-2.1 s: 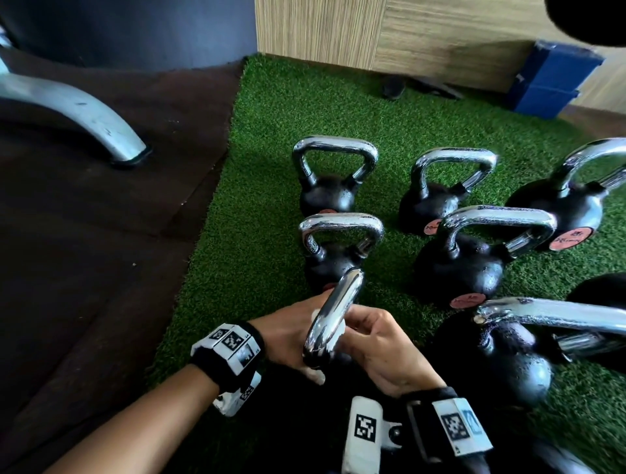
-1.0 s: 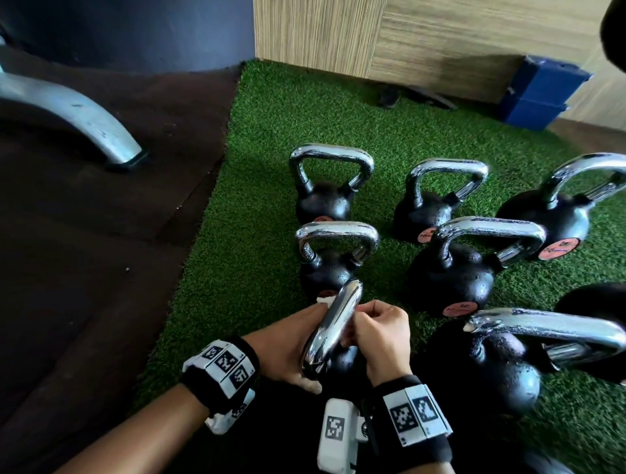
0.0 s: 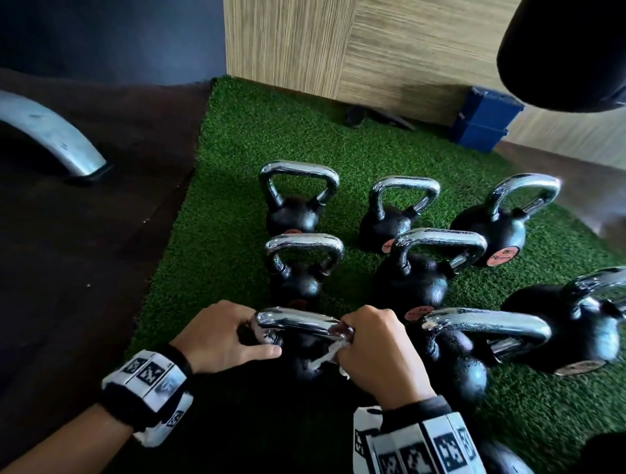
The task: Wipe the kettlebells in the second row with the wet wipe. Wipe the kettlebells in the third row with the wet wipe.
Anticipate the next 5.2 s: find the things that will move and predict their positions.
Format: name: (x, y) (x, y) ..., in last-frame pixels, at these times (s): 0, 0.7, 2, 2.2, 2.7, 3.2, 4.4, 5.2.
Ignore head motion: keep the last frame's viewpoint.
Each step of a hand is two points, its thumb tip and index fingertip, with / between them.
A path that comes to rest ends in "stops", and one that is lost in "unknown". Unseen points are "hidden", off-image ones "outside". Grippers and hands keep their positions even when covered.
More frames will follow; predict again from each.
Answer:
white wet wipe: (335, 352) (356, 257) (336, 241) (347, 254) (339, 271) (305, 193) (277, 240) (270, 260)
black kettlebell with chrome handle: (301, 270) (301, 270) (301, 272) (301, 269) (301, 273) (298, 221) (307, 275) (306, 275)
left hand: (281, 350)/(263, 343) (272, 307)/(268, 267) (301, 285)/(302, 261) (301, 284)/(303, 258) (290, 301)/(303, 254) (295, 183)/(310, 183) (270, 247)/(273, 232) (270, 263)/(268, 253)
right hand: (347, 342)/(343, 337) (354, 255)/(343, 247) (333, 243)/(337, 240) (341, 253)/(346, 252) (335, 270)/(336, 263) (301, 194)/(324, 182) (315, 282)/(325, 272) (320, 290)/(333, 280)

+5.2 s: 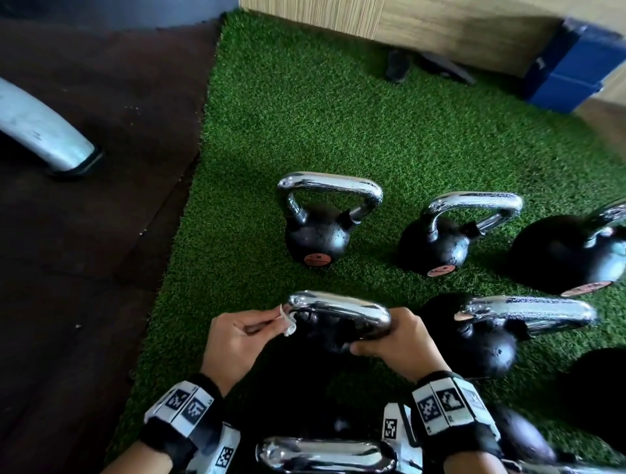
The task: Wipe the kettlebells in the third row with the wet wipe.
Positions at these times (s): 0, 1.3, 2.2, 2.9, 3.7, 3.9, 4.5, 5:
white wet wipe: (288, 320) (334, 285) (320, 350) (333, 265) (345, 290) (345, 272) (332, 263) (314, 309)
black kettlebell with chrome handle: (333, 324) (336, 319) (330, 316) (341, 323) (330, 318) (325, 315) (315, 304) (311, 296)
left hand: (286, 326)/(284, 309) (332, 288)/(332, 276) (318, 360)/(321, 348) (323, 271)/(326, 254) (340, 353)/(340, 271) (335, 363)/(328, 279) (325, 349)/(325, 288) (322, 342)/(333, 324)
right hand: (350, 351)/(366, 336) (332, 326)/(332, 321) (328, 325)/(329, 315) (333, 278)/(338, 252) (338, 289)/(341, 287) (345, 272)/(339, 263) (329, 264)/(331, 249) (313, 314)/(319, 299)

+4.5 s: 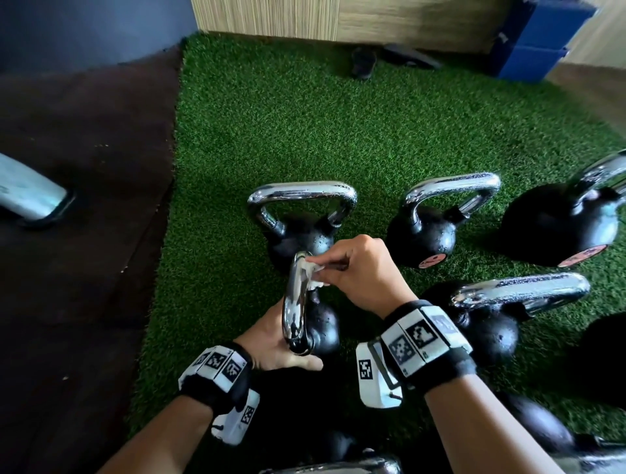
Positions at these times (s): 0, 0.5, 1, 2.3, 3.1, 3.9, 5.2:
white wet wipe: (313, 274) (299, 325) (303, 320) hidden (317, 292) (348, 292) (369, 223)
black kettlebell with chrome handle: (307, 317) (300, 309) (301, 310) (316, 334) (320, 332) (319, 333) (320, 338)
left hand: (322, 362)/(315, 298) (318, 355)/(326, 336) (320, 357)/(336, 313) (323, 386)/(334, 292) (337, 364)/(342, 287) (330, 395)/(297, 281) (295, 264)/(306, 221)
right hand: (310, 275)/(310, 259) (300, 330)/(303, 314) (300, 325)/(291, 316) (324, 331)/(307, 312) (324, 303)/(335, 297) (341, 290)/(359, 290) (351, 227)/(359, 219)

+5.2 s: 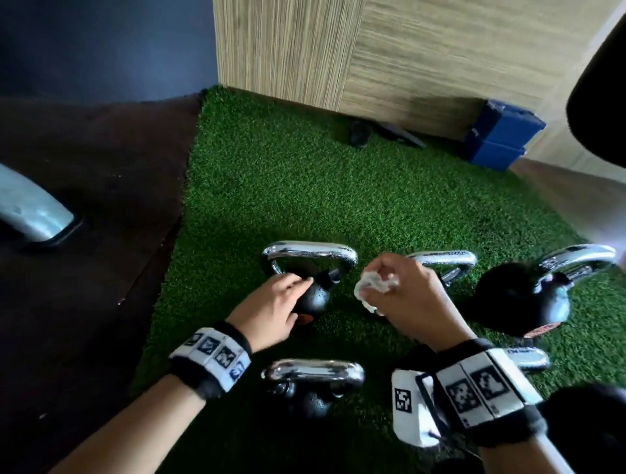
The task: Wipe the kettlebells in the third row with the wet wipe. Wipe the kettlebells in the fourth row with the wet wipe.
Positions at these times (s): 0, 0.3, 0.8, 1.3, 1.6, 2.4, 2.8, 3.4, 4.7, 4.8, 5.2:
white wet wipe: (374, 288) (340, 235) (327, 251) (334, 246) (352, 250) (350, 278) (353, 295) (304, 246) (277, 243) (284, 245) (260, 256)
left hand: (297, 314)/(311, 275) (317, 317)/(319, 260) (313, 314)/(311, 274) (315, 314)/(318, 262) (317, 314)/(319, 262) (316, 313)/(318, 262) (307, 309)/(318, 263) (295, 235)/(311, 235) (277, 238)/(277, 228) (278, 244)/(279, 230) (251, 260)/(253, 244)
right hand: (358, 290)/(366, 284) (338, 238)/(339, 227) (314, 244)/(316, 235) (332, 243)/(327, 231) (349, 246)/(347, 237) (353, 283)/(345, 271) (348, 295)/(349, 288) (303, 252)/(321, 229) (318, 287)/(327, 276) stops

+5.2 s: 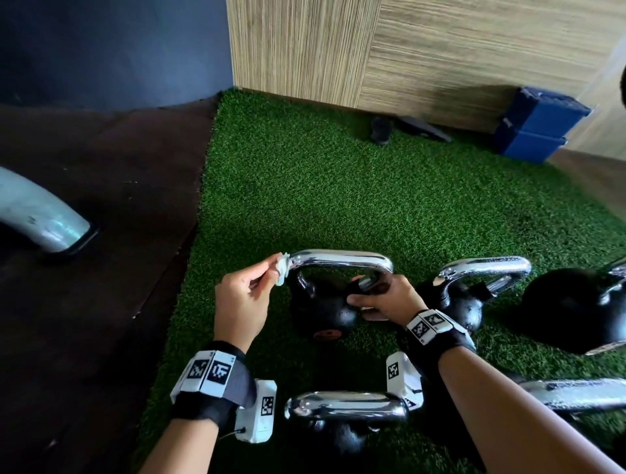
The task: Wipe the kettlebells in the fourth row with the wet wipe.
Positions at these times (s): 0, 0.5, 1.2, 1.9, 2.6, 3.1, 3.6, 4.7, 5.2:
white wet wipe: (282, 268) (288, 283) (327, 257) (330, 245) (332, 263) (321, 312) (316, 320) (372, 258) (352, 264)
left hand: (271, 272)/(274, 254) (296, 288)/(292, 279) (328, 246)/(326, 249) (328, 239)/(330, 239) (333, 260)/(337, 253) (326, 316)/(331, 298) (318, 321)/(328, 307) (346, 351)/(313, 269) (334, 331)/(330, 277)
right hand: (348, 300)/(355, 285) (347, 303)/(354, 281) (348, 313)/(347, 304) (336, 301)/(333, 292) (334, 301)/(332, 289) (335, 301)/(333, 289) (333, 301)/(336, 293) (365, 263)/(372, 251) (344, 266)/(349, 263)

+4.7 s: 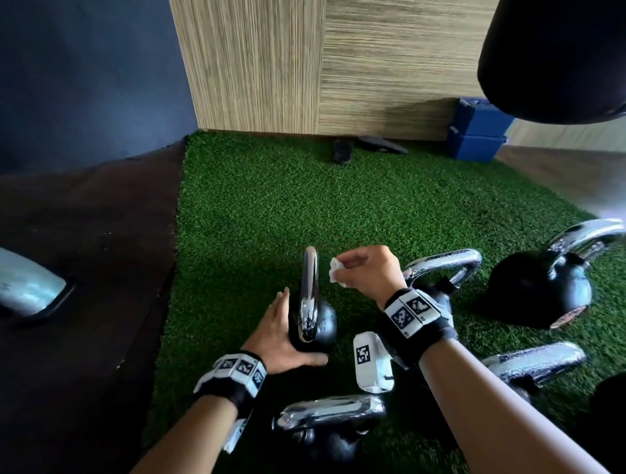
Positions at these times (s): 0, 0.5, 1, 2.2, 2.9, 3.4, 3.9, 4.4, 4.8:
white wet wipe: (337, 271) (324, 279) (324, 256) (299, 290) (304, 309) (308, 299) (312, 289) (315, 279) (320, 264)
black kettlebell with chrome handle: (311, 307) (309, 304) (307, 302) (303, 294) (303, 299) (306, 306) stops
left hand: (328, 362)/(288, 289) (316, 345)/(306, 295) (317, 345)/(302, 298) (316, 332)/(320, 295) (313, 341)/(307, 299) (315, 351)/(298, 293) stops
right hand: (332, 276)/(337, 264) (316, 282)/(321, 279) (321, 258)/(318, 259) (296, 299)/(305, 287) (306, 314)/(295, 307) (308, 319)/(300, 316) (303, 296)/(290, 289) (307, 288)/(311, 279) (312, 269)/(324, 266)

